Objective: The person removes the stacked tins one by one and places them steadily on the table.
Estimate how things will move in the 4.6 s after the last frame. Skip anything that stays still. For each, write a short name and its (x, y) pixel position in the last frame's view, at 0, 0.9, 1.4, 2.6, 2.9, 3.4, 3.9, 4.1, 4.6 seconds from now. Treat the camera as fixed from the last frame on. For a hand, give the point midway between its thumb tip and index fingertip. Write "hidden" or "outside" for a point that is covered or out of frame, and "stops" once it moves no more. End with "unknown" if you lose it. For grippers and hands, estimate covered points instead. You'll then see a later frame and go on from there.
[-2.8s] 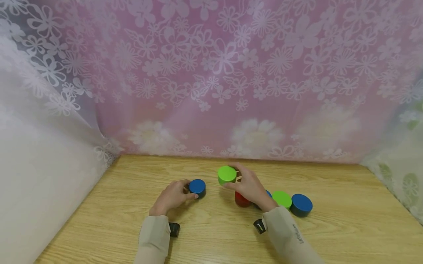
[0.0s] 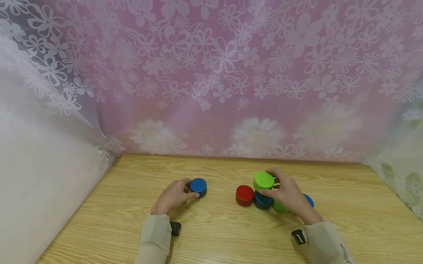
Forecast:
green round tin: (264, 182) (272, 182) (276, 183) (288, 185) (291, 186) (297, 186) (302, 187) (304, 188) (311, 190)
right hand: (266, 181) (273, 180) (278, 182) (290, 183) (293, 184) (298, 185) (303, 185) (305, 186) (312, 187)

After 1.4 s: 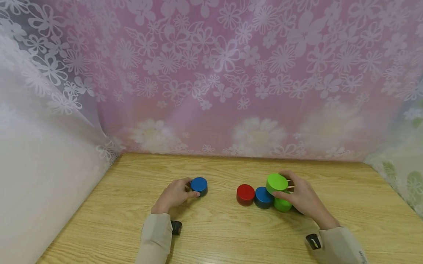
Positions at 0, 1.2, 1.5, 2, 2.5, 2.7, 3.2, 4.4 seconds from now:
green round tin: (277, 184) (289, 186) (293, 187) (298, 187) (303, 188) (305, 189) (313, 191) (326, 197)
right hand: (279, 183) (291, 184) (294, 185) (299, 186) (305, 186) (307, 187) (314, 189) (328, 194)

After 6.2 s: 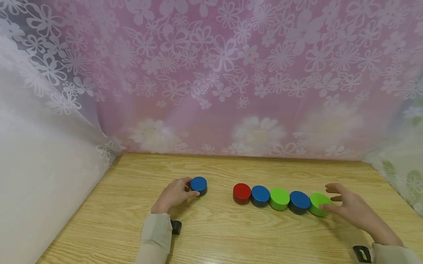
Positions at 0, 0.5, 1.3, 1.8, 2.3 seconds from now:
blue round tin: (198, 186) (198, 186) (203, 188) (210, 189) (218, 190)
left hand: (202, 187) (202, 187) (205, 190) (214, 191) (221, 192)

